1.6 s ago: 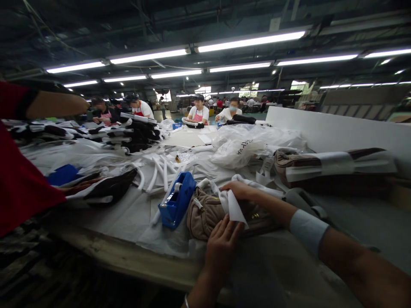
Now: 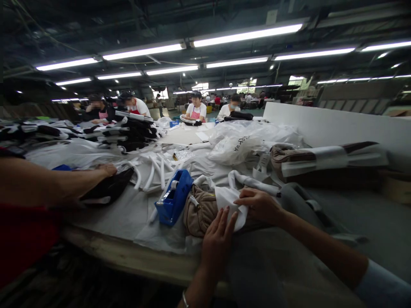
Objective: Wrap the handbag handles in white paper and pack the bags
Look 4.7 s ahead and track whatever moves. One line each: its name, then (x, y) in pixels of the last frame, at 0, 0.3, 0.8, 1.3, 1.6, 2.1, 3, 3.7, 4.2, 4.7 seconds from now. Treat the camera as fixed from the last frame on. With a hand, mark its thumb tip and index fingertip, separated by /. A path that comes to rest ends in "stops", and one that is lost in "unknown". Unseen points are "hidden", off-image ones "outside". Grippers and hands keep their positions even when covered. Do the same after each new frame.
taupe quilted handbag: (222, 212) (222, 212) (222, 212) (222, 212) (222, 212) (224, 207) (233, 211) stops
white paper strip: (230, 206) (231, 207) (237, 214) (240, 212) (234, 213) (231, 211) (239, 218) (246, 230) (251, 255) (258, 266)
left hand: (225, 229)/(235, 215) (228, 231)/(239, 218) (229, 233)/(239, 219) (233, 236)/(242, 223) (233, 235)/(241, 226) (233, 235)/(241, 225) (226, 237)/(241, 224) (231, 234)/(242, 221) stops
right hand: (244, 205)/(233, 204) (250, 214)/(240, 216) (260, 236)/(244, 229) (264, 247)/(252, 244) (227, 192)/(226, 193) (214, 191)/(213, 186) (260, 250)/(249, 247) (292, 299)/(265, 286) (277, 301)/(258, 287) (281, 273)/(263, 262)

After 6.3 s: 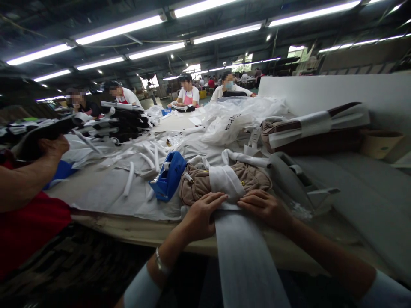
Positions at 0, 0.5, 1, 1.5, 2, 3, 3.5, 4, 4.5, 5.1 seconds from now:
white paper strip: (236, 222) (237, 224) (240, 227) (245, 209) (226, 171) (225, 178) (228, 186) (227, 178) (226, 178) (225, 174)
left hand: (217, 221)/(230, 196) (230, 204)/(228, 193) (225, 200)/(229, 193) (223, 206)/(230, 195) (220, 191)/(216, 182) (221, 184)/(229, 174) (224, 174)/(224, 170) (222, 174)/(223, 167) (219, 173)/(220, 167) (219, 174)/(218, 168)
right hand: (246, 208)/(237, 205) (247, 208)/(237, 205) (265, 236)/(245, 227) (249, 192)/(238, 191) (232, 181)/(237, 182) (230, 175)/(230, 157) (227, 176)/(225, 164) (231, 179)/(229, 169) (231, 176)/(228, 169) (229, 168)/(227, 169)

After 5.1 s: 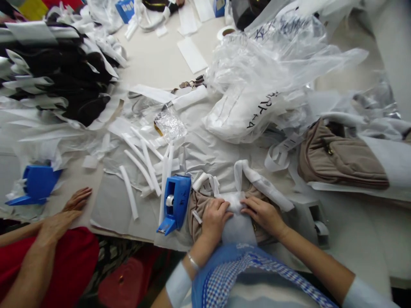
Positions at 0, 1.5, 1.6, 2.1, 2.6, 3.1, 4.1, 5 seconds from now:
left hand: (231, 214)/(229, 206) (230, 207)/(228, 202) (233, 212)/(236, 205) (234, 221)/(242, 209) (240, 222)/(242, 210) (243, 225)/(244, 213) unknown
right hand: (243, 209)/(239, 203) (242, 204)/(243, 206) (242, 204)/(244, 206) (295, 221)/(291, 214) (326, 240)/(325, 246) (350, 257)/(348, 259) (323, 283)/(315, 277) unknown

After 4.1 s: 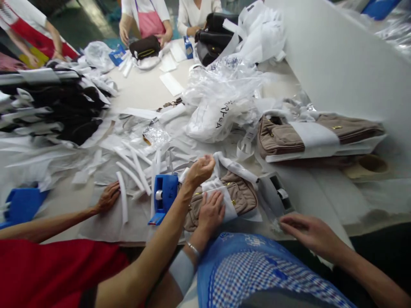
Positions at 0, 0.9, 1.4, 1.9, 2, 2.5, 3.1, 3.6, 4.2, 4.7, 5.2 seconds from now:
white paper strip: hidden (224, 207) (223, 203) (222, 203) (221, 203) (221, 202) (220, 202) (220, 201) (218, 198) (222, 203) (222, 203)

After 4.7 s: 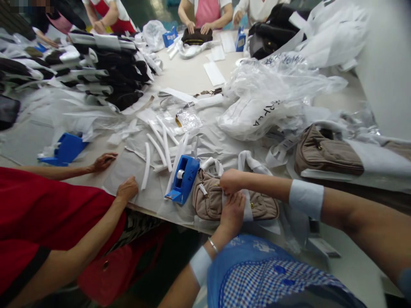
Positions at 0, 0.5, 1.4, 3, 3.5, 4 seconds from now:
white paper strip: (239, 202) (239, 202) (236, 197) (273, 203) hidden hidden
taupe handbag with white paper band: (356, 161) (356, 161) (356, 161) (377, 155) (245, 203) (243, 201)
left hand: (239, 205)/(245, 197) (239, 207)/(244, 196) (238, 206)/(246, 197) (321, 150)/(303, 142) (215, 205)/(208, 199) (209, 200)/(204, 196)
right hand: (228, 193)/(229, 193) (225, 192)/(227, 187) (233, 179)/(226, 177) (389, 190)/(368, 181) (272, 242)/(262, 240) (286, 210)/(280, 203)

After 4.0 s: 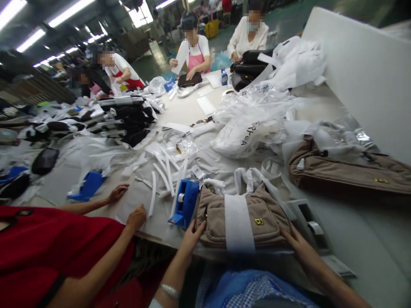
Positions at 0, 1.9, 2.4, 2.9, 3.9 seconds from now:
taupe handbag with white paper band: (241, 220) (173, 153) stops
taupe handbag with dark brown base: (350, 171) (350, 171) (353, 171) (362, 170) (249, 213)
right hand: (280, 226)/(278, 218) (241, 160)/(241, 158) outside/(401, 196) (399, 174)/(385, 176) (262, 246)/(257, 234)

